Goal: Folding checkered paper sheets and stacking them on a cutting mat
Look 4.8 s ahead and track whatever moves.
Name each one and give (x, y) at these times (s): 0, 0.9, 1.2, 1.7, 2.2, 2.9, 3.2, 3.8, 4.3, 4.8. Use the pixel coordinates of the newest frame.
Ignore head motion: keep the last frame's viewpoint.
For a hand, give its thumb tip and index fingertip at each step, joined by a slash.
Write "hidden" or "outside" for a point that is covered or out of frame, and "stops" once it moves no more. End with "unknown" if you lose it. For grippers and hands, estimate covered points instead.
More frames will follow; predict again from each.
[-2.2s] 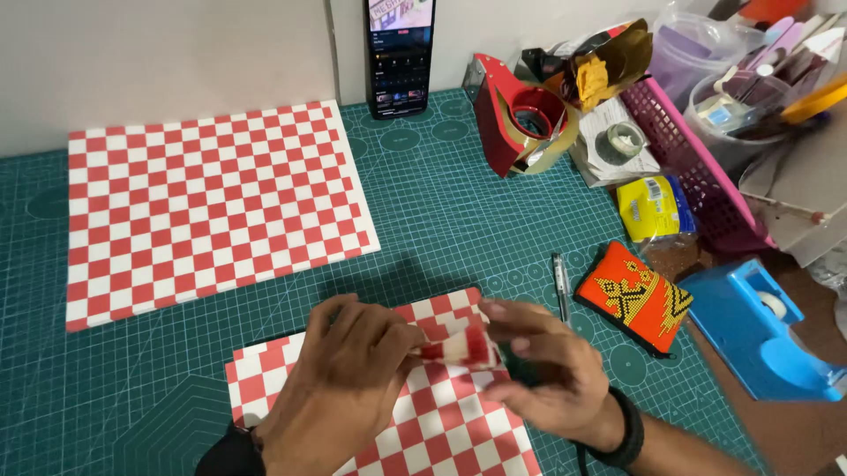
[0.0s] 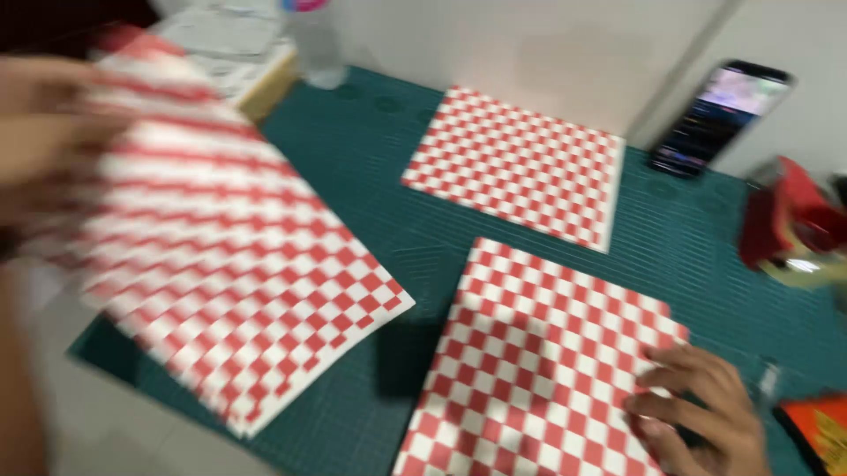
red-and-white checkered paper bundle: (232, 251) (278, 276) (409, 240) stops
left hand: (165, 136)/(170, 122) (302, 128)/(302, 118) (513, 226)/(529, 211) (666, 247)/(717, 310) (634, 329)/(644, 299) (623, 331)/(638, 305) (627, 323)/(644, 297) (596, 306)/(609, 315) (611, 318)/(618, 322) (613, 310)/(622, 320)
right hand: (646, 421)/(629, 406) (639, 409)/(627, 402) (642, 407)/(629, 403) (657, 411)/(647, 409) (636, 400)/(649, 405) (670, 348)/(697, 334) (666, 350)/(698, 335) (660, 353)/(698, 345) (662, 351)/(707, 337) (659, 349)/(700, 342)

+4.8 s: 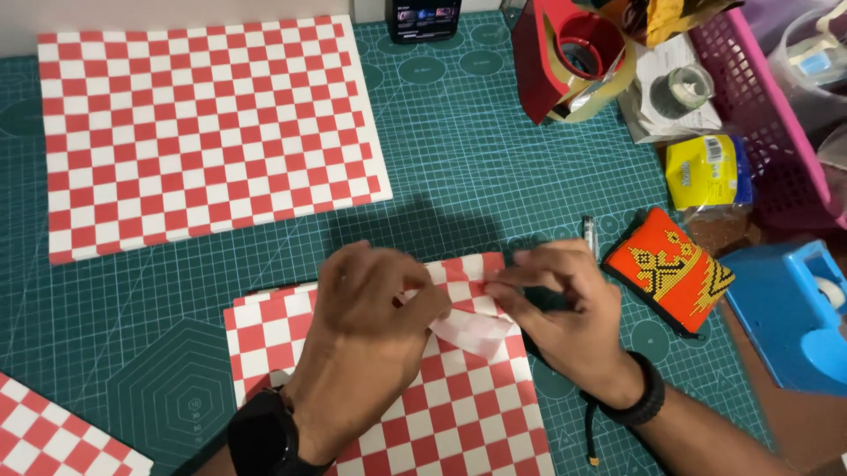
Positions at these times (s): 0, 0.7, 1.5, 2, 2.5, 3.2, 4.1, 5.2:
left hand: (420, 299)/(432, 313) (422, 305)/(436, 315) (412, 306)/(435, 312) (417, 307)/(435, 317) (418, 306)/(437, 316) (429, 310)/(436, 316) stops
right hand: (490, 295)/(521, 273) (500, 305)/(535, 289) (494, 296)/(522, 267) (494, 290)/(525, 265) (495, 287)/(526, 264) (500, 303)/(535, 285) (495, 294)/(530, 269) (499, 298)/(526, 274)

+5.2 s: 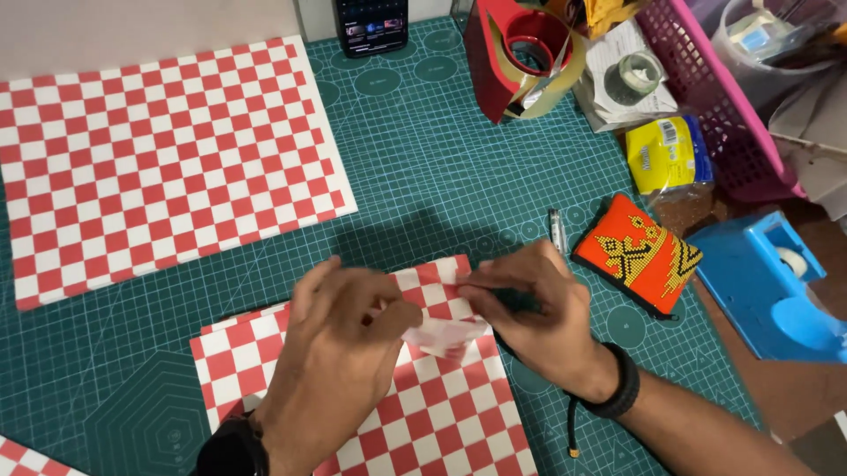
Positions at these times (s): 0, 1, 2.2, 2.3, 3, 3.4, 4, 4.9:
left hand: (394, 321)/(403, 325) (402, 321)/(404, 323) (381, 312)/(396, 321) (378, 313)/(396, 320) (379, 311)/(395, 324) (385, 307)/(399, 325) (379, 313)/(396, 323) (390, 319)/(397, 320)
right hand: (465, 299)/(487, 273) (465, 298)/(492, 272) (470, 299)/(495, 285) (475, 302)/(508, 290) (481, 308)/(517, 301) (466, 290)/(490, 269) (468, 284)/(489, 264) (480, 296)/(506, 287)

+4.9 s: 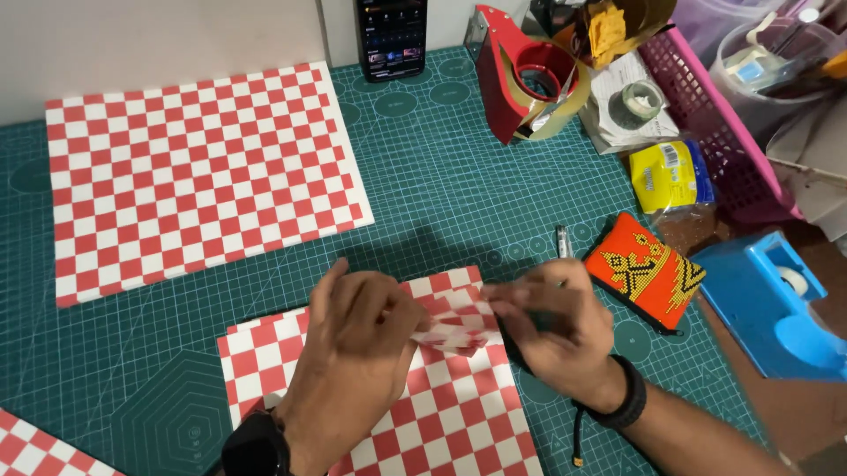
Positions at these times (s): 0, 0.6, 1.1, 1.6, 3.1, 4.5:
right hand: (492, 306)/(518, 297) (494, 303)/(517, 288) (488, 305)/(517, 298) (482, 309)/(514, 291) (477, 292)/(495, 275) (484, 307)/(510, 297)

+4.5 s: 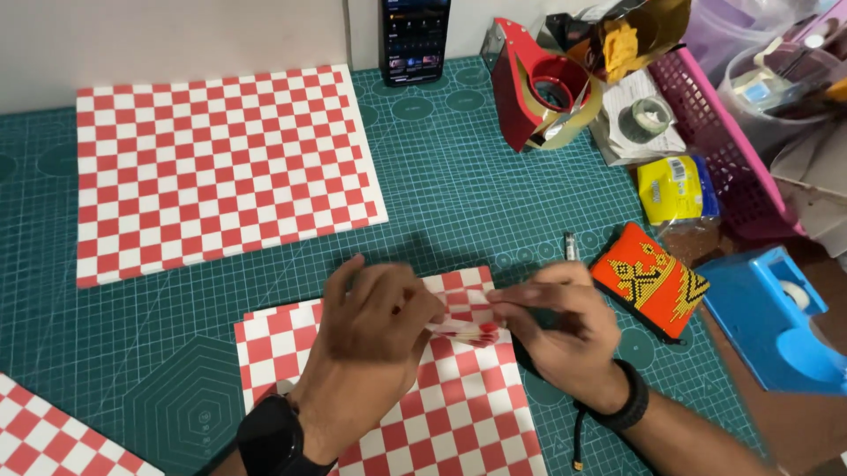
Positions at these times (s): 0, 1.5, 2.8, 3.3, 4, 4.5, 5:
right hand: (497, 307)/(524, 298) (493, 302)/(523, 274) (501, 300)/(539, 292) (486, 297)/(516, 282) (490, 309)/(524, 292) (490, 305)/(516, 289) (490, 298)/(513, 286)

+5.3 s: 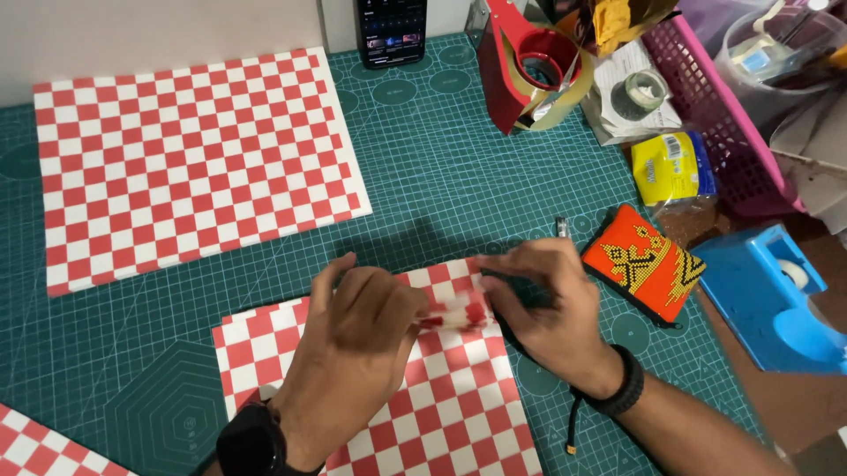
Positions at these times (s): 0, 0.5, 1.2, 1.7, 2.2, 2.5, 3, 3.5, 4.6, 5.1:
right hand: (485, 286)/(506, 268) (484, 297)/(512, 283) (483, 301)/(510, 290) (476, 291)/(493, 278) (473, 287)/(491, 269) (476, 290)/(496, 276) (489, 297)/(508, 284) (480, 304)/(512, 290) (478, 290)/(493, 273) (480, 286)/(490, 269)

